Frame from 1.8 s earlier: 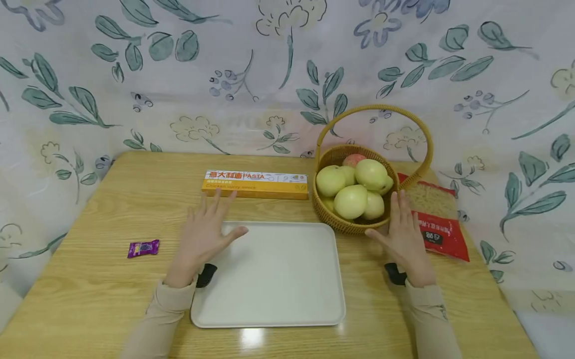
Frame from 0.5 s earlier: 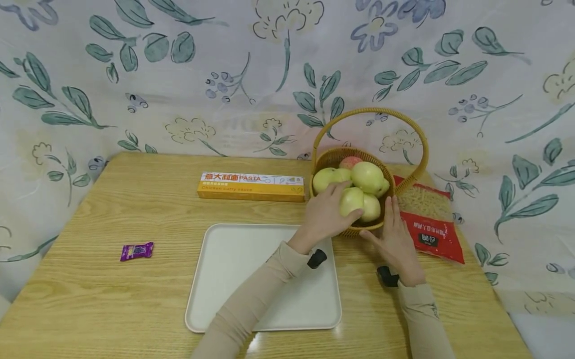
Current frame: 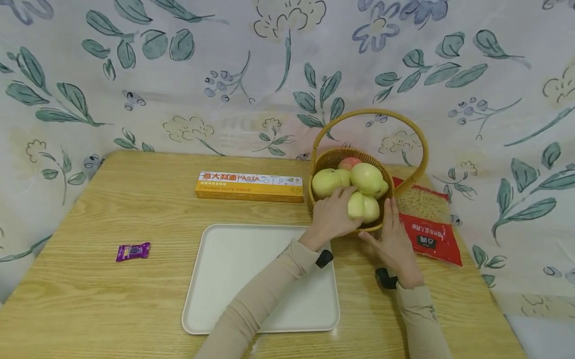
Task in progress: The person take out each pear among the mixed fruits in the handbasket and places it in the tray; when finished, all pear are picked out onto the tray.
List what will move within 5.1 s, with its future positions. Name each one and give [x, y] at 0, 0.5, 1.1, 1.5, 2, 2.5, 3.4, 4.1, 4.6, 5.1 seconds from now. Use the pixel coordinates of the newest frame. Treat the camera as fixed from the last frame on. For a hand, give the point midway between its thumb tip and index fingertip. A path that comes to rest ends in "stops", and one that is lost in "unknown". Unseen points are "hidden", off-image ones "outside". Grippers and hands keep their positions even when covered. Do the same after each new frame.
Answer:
yellow-green pear: [352, 206] [351, 203] [330, 221] [319, 230] [318, 236] [318, 236] stops
left hand: [354, 202] [352, 200] [330, 217] [319, 230] [319, 236] [319, 238] [322, 223] [325, 178] [329, 183] [328, 187]

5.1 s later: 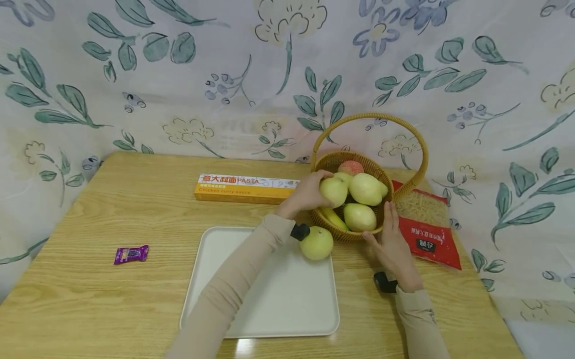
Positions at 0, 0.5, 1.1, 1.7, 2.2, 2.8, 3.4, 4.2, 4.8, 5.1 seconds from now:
yellow-green pear: [332, 191] [320, 181] [297, 189] [289, 211] [289, 224] [286, 237] stops
left hand: [328, 190] [316, 178] [291, 182] [284, 210] [284, 225] [281, 235] [288, 229] [370, 199] [371, 197] [370, 189]

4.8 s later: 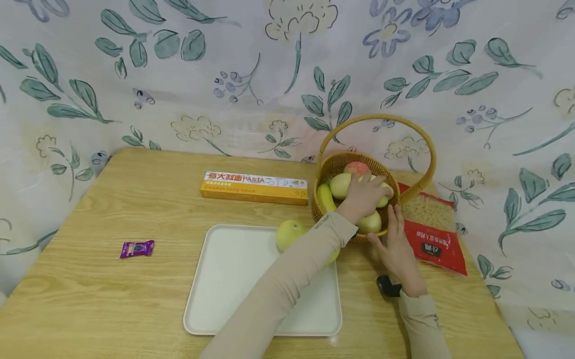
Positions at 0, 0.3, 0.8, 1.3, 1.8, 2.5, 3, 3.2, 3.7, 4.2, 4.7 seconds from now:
yellow-green pear: [372, 192] [372, 192] [378, 186] [341, 196] [285, 197] [264, 210] [261, 226] [260, 231] [259, 236] stops
left hand: [377, 199] [376, 190] [378, 186] [338, 194] [282, 194] [260, 206] [258, 224] [258, 229] [256, 234] [266, 230] [316, 199]

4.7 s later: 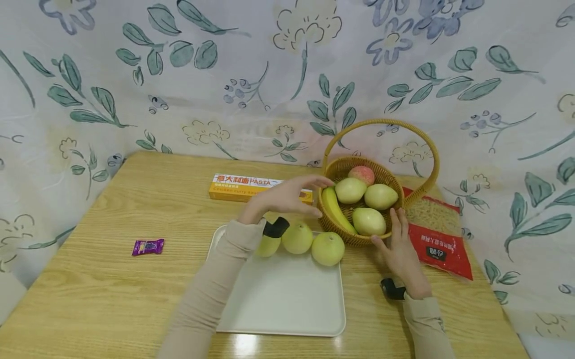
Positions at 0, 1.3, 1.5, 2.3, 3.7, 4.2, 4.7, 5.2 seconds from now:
yellow-green pear: [368, 222] [368, 222] [372, 221] [375, 219] [336, 180] [295, 186] [244, 202] [231, 214]
left hand: [321, 200] [374, 208] [376, 215] [375, 217] [332, 177] [293, 180] [241, 195] [231, 209]

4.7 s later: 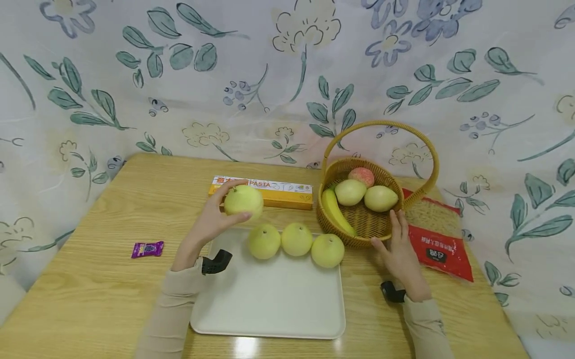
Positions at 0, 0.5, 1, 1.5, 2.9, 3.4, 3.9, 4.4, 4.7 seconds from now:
yellow-green pear: [243, 203] [231, 216] [227, 231] [231, 234] stops
left hand: [241, 197] [230, 211] [224, 227] [231, 229] [337, 179] [352, 182] [358, 192] [354, 192] [359, 190]

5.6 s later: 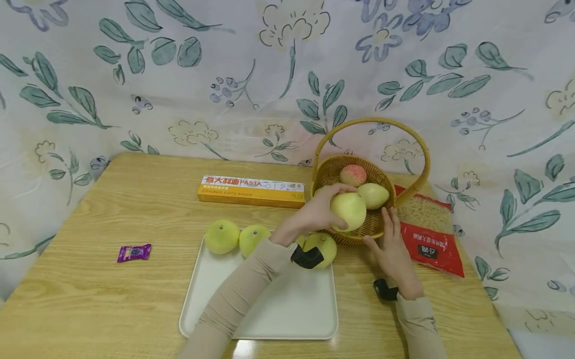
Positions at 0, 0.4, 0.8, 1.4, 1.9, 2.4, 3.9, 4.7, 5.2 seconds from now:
yellow-green pear: [348, 211] [347, 243] [332, 273] [321, 285] stops
yellow-green pear: [373, 195] [373, 195] [373, 195] [373, 195] [373, 195] [373, 195] [373, 196] [364, 195] [359, 193]
left hand: [346, 209] [345, 241] [332, 274] [320, 291] [332, 266] [348, 211] [374, 192] [362, 195] [356, 193]

